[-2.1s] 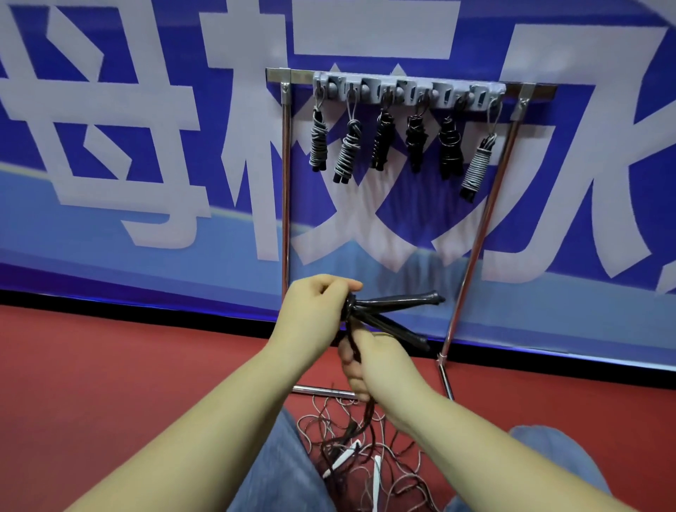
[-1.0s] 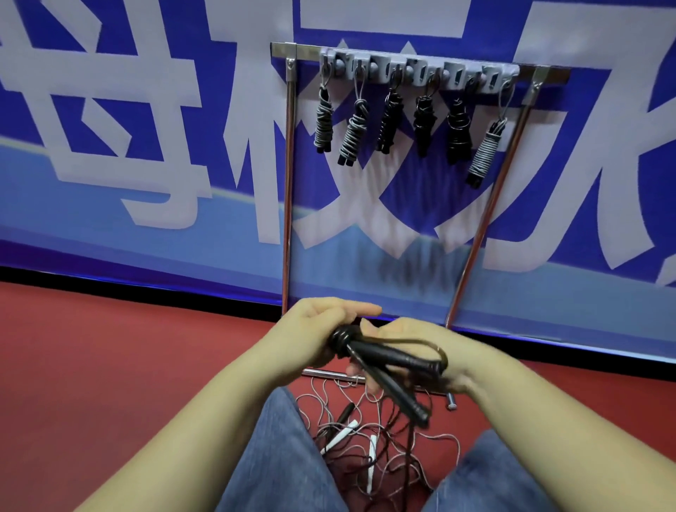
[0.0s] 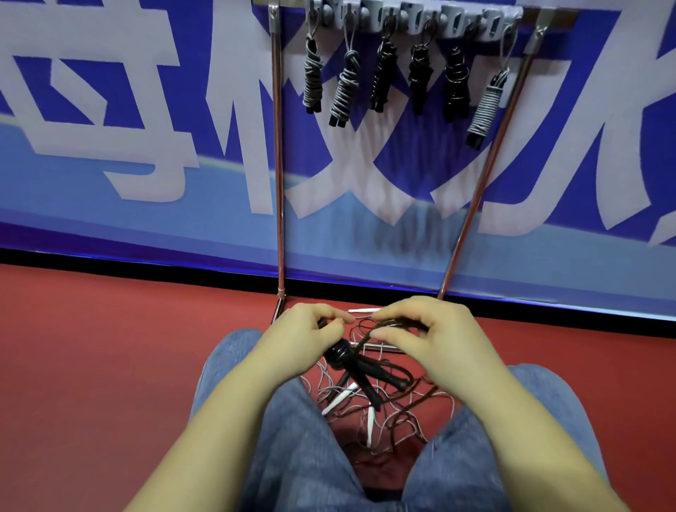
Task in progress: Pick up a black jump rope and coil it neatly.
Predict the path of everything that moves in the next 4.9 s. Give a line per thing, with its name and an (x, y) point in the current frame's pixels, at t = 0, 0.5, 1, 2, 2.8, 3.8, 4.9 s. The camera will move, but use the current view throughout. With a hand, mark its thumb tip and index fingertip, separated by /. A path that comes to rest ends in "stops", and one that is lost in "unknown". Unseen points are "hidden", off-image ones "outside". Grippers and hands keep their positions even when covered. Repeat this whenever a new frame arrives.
black jump rope: (346, 359) (366, 332) (333, 311) (356, 325) (349, 344) (358, 309) (366, 234)
left hand: (345, 319)/(359, 326) (352, 303)/(381, 302) (307, 288)/(327, 285) (335, 304)/(358, 303) (339, 304)/(356, 312) (331, 280)/(348, 275) (374, 264)/(373, 259)
right hand: (369, 335)/(368, 323) (375, 341)/(364, 358) (347, 337)/(331, 379) (363, 345)/(367, 360) (371, 329)/(373, 335) (368, 298)/(352, 327) (362, 225)/(392, 247)

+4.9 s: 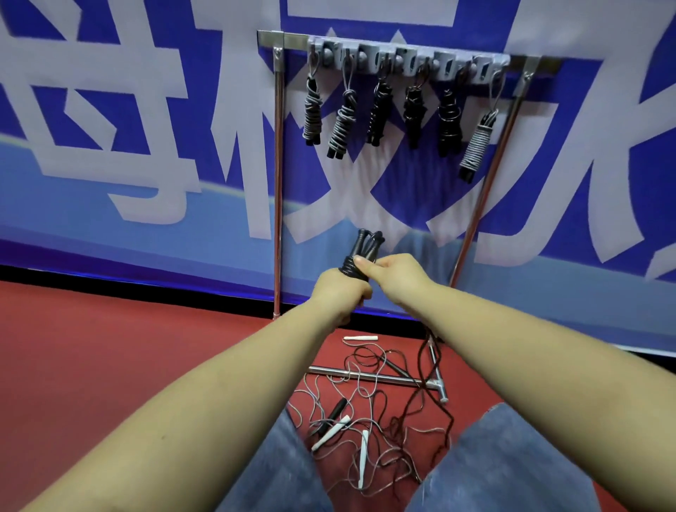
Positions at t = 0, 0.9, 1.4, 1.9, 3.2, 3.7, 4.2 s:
black jump rope: (356, 266) (346, 279) (346, 280) (329, 289) (356, 305) (348, 305) (345, 322)
left hand: (364, 296)/(363, 292) (323, 288)/(326, 285) (320, 276)/(332, 274) (319, 279)/(326, 272) (353, 316)/(353, 310) (350, 323)/(349, 317) (331, 343)/(328, 338)
right hand: (352, 257)/(381, 280) (373, 276)/(361, 277) (362, 276)/(371, 277) (331, 295)/(352, 284) unknown

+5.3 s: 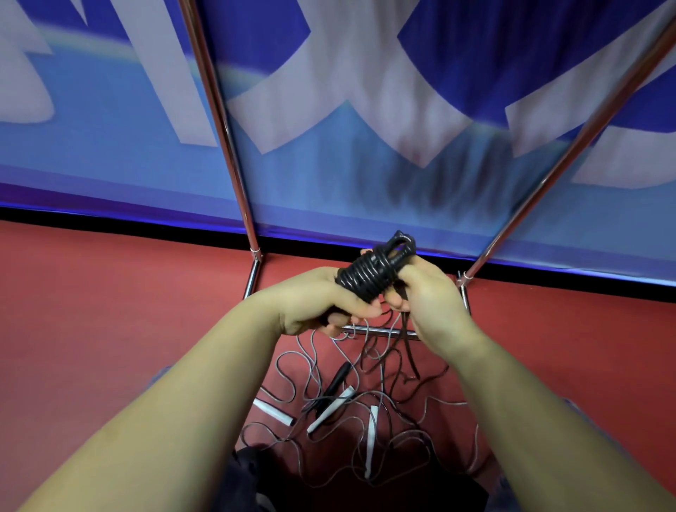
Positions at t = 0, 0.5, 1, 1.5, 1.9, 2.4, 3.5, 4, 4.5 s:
black jump rope: (365, 277) (361, 276) (334, 248) (351, 308) (401, 332) (329, 260) (369, 273) (344, 277) (370, 344)
left hand: (379, 324)/(377, 314) (377, 318)/(366, 305) (360, 278)/(347, 275) (332, 327)/(338, 319) (380, 362)/(386, 346) (330, 293)/(334, 286) (368, 316)/(375, 299) (338, 313)/(342, 306) (349, 378)/(351, 369)
right hand: (387, 260)/(367, 268) (372, 265)/(368, 279) (374, 266)/(359, 277) (346, 318)/(356, 320) (388, 294)/(402, 317) (361, 298)/(371, 321) (385, 279)/(387, 292) (372, 311)/(387, 328) (371, 324)/(382, 316)

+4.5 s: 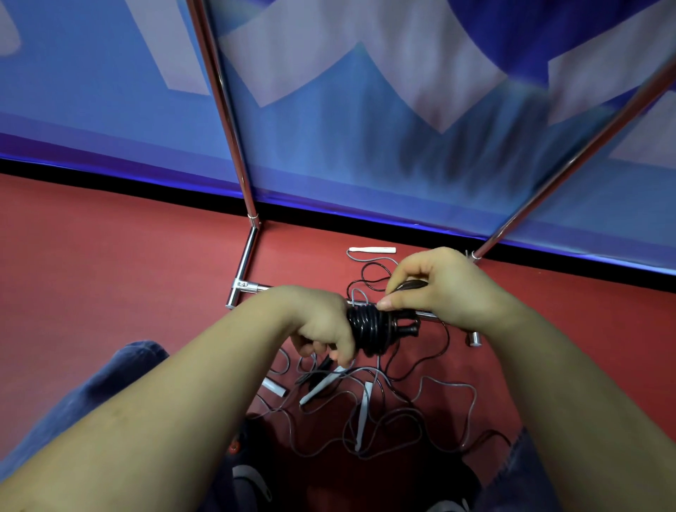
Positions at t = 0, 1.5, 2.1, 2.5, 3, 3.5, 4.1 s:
black jump rope: (370, 328) (367, 260) (372, 272) (376, 268) (365, 266) stops
left hand: (344, 362)/(347, 353) (372, 290)/(364, 282) (391, 224)/(407, 264) (381, 221)/(391, 249) (363, 217)/(381, 235) (361, 219)/(381, 247) (369, 215)/(386, 245)
right hand: (373, 308)/(386, 299) (383, 249)/(389, 279) (382, 237)/(394, 264) (381, 241)/(382, 256) (388, 238)/(370, 244) (382, 236)/(371, 221) (375, 237)/(390, 224)

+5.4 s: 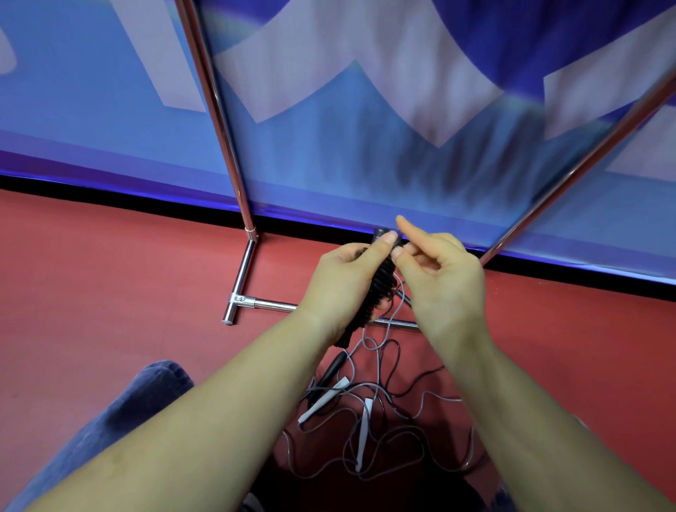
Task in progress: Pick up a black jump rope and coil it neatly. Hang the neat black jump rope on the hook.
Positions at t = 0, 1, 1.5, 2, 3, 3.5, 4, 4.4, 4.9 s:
black jump rope: (378, 283) (371, 265) (376, 273) (405, 294) outside hidden hidden hidden outside
left hand: (392, 232)/(392, 264) (349, 212)/(378, 263) (374, 232)/(381, 274) (407, 255)/(423, 288) unknown
right hand: (393, 245)/(407, 202) (379, 235)/(384, 248) (400, 242)/(390, 253) (426, 248)/(415, 249) unknown

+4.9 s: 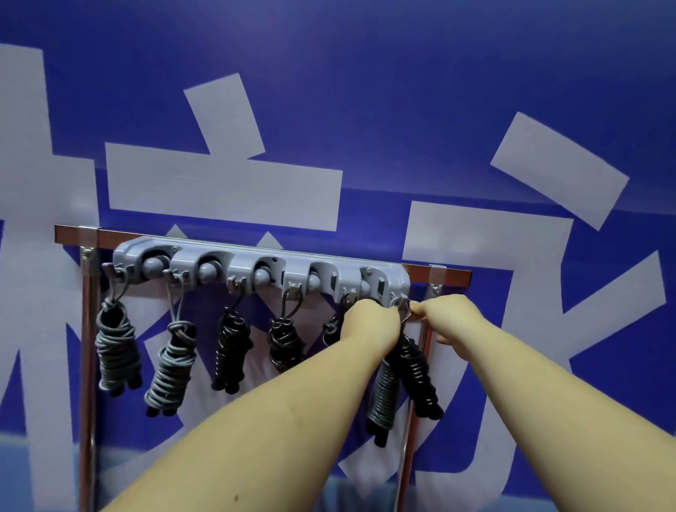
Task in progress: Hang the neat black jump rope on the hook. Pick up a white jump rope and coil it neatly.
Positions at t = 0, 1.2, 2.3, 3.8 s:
black jump rope: (413, 372) (389, 363) (381, 381) hidden
left hand: (392, 308)/(385, 323) (371, 347)/(371, 313) outside outside
right hand: (413, 312)/(416, 315) (380, 389)/(382, 310) outside outside

